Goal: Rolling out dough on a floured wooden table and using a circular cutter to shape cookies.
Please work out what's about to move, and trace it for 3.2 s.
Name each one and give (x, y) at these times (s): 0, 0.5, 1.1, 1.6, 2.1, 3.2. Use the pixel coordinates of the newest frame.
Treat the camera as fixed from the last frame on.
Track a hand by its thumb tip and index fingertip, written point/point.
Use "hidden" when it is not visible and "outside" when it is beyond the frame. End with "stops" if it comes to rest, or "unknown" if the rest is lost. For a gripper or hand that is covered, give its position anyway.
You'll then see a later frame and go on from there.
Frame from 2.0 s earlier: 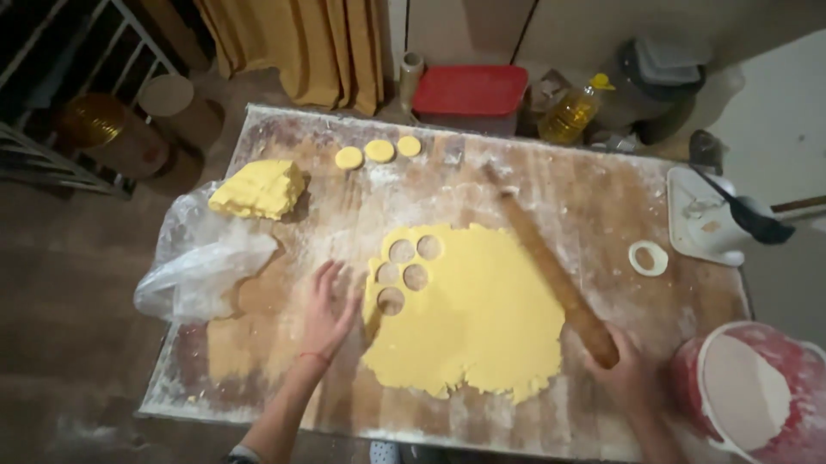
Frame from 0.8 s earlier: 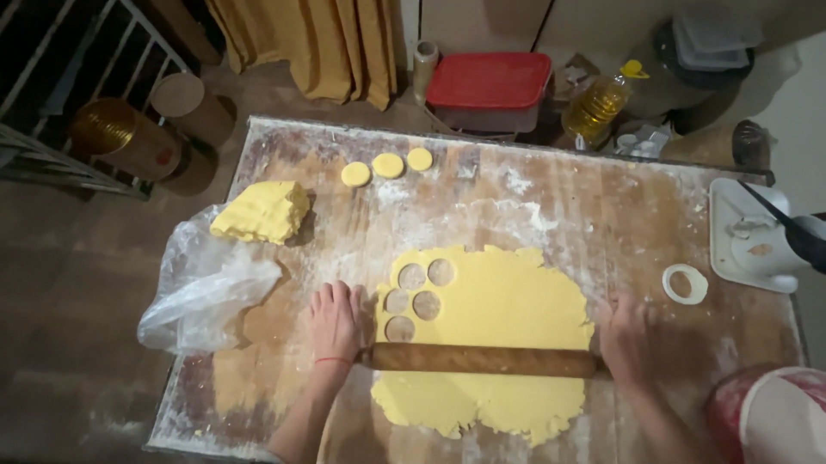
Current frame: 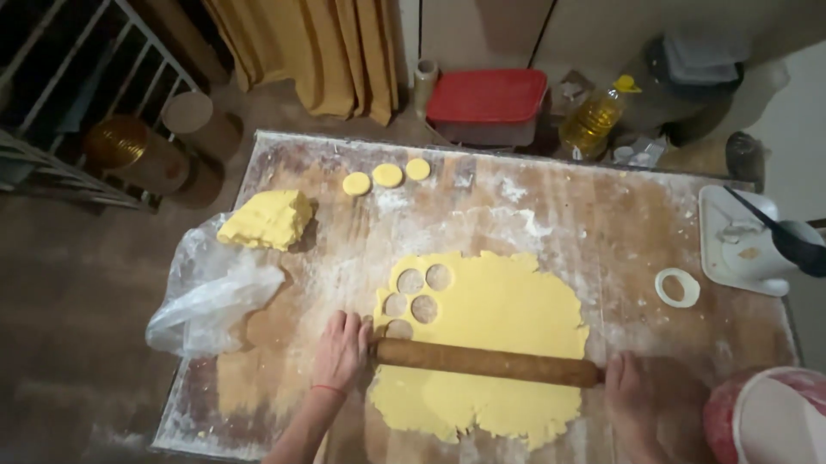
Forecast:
wooden rolling pin: (487, 362) (488, 319) (489, 316) (496, 290) (494, 261) (494, 334)
left hand: (367, 326)/(366, 323) (374, 265)/(367, 265) (371, 286)/(366, 283) (383, 248)/(376, 247) (392, 199)/(376, 202) (380, 325)/(370, 289)
right hand: (615, 356)/(614, 357) (605, 291)/(610, 290) (609, 304)/(606, 294) (612, 264)/(611, 246) (597, 218)/(610, 204) (616, 346)/(614, 323)

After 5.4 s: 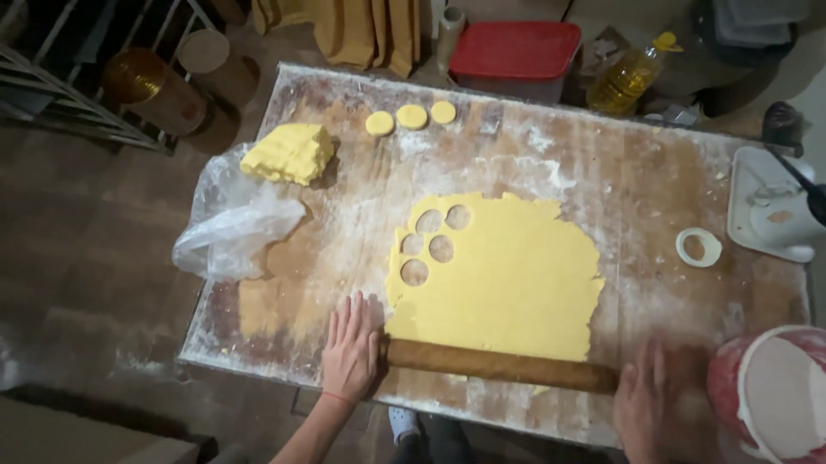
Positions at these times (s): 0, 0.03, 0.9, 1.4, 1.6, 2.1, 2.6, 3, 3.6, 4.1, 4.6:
wooden rolling pin: (499, 366) (499, 371) (498, 376) (498, 362) (547, 290) (614, 243) stops
white ring cookie cutter: (698, 246) (698, 246) (698, 246) (698, 246) (698, 246) (698, 246) (688, 240) (485, 216) (481, 218) (479, 213) (441, 103)
round yellow dough disc: hidden hidden hidden hidden hidden hidden hidden (487, 222) (487, 222) (481, 216) (442, 104)
left hand: (374, 337)/(365, 303) (374, 337)/(364, 302) (377, 346)/(365, 308) (371, 333)/(389, 312) (390, 258)/(383, 221) (361, 229)/(347, 201) (365, 226)/(354, 204) (362, 227)/(350, 206) stops
right hand: (615, 450)/(626, 427) (616, 438)/(627, 416) (629, 370)/(645, 344) (538, 392)/(535, 346) (571, 350)/(588, 317) (654, 253)/(688, 232) (668, 252)/(695, 222) (478, 238)/(489, 193) (472, 240)/(484, 198) (474, 232)/(483, 189) (434, 123)/(446, 102)

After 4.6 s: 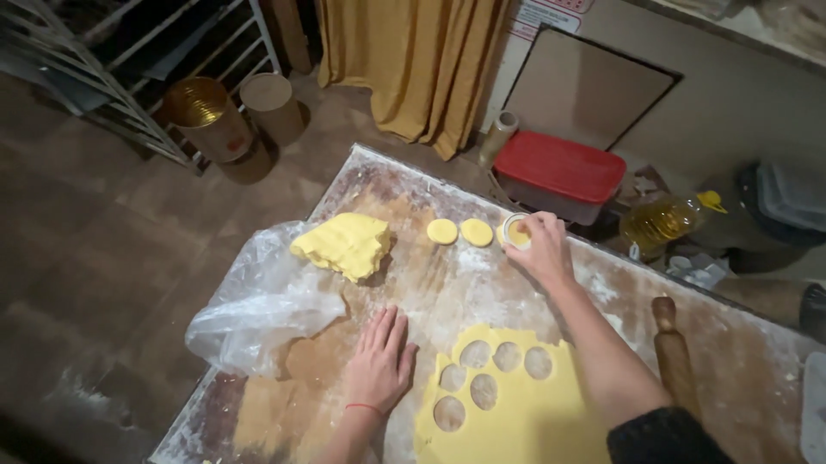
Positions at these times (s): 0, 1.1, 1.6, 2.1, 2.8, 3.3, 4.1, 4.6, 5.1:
white ring cookie cutter: (518, 232) (525, 387) (524, 387) (566, 297) (590, 324) (576, 373) (568, 368) (596, 332) (562, 247)
round yellow dough disc: hidden (524, 387) (524, 387) (563, 297) (541, 250) stops
round yellow dough disc: hidden hidden hidden hidden hidden (571, 371) (571, 371) (598, 333) (560, 250)
right hand: (505, 248)/(521, 231) (509, 409)/(532, 361) (504, 403)/(529, 358) (547, 310)/(577, 276) (579, 336)/(604, 296) (562, 393)/(580, 344) (565, 398)/(570, 351) (585, 357)/(600, 316) (546, 264)/(555, 246)

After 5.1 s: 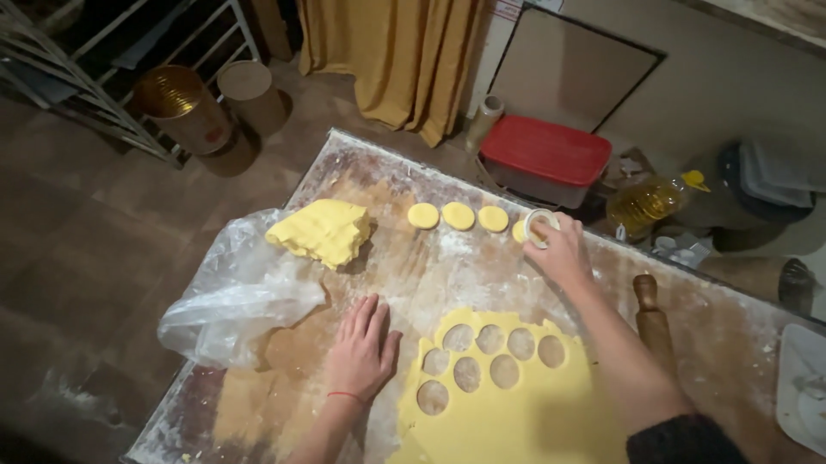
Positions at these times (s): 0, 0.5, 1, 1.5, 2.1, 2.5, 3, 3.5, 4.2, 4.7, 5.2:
white ring cookie cutter: (542, 228) (549, 379) (541, 379) (536, 378) (540, 385) (559, 391) (485, 417) (470, 412) (472, 413) (470, 410) (480, 408)
left hand: (397, 333)/(382, 305) (396, 335)/(382, 306) (396, 337)/(381, 307) (395, 337)/(381, 308) (396, 335)/(383, 308) (397, 336)/(384, 308) (422, 399)/(419, 400) (455, 411)/(442, 416) (456, 418)/(445, 415) (450, 424)/(445, 426) (469, 422)/(458, 438)
right hand: (527, 246)/(536, 227) (541, 403)/(553, 353) (530, 404)/(545, 349) (525, 399)/(540, 352) (545, 412)/(525, 353) (550, 411)/(567, 363) (477, 440)/(491, 386) (489, 406)/(502, 405) (490, 403)/(498, 409) (485, 398)/(495, 406) (490, 395)/(500, 393)

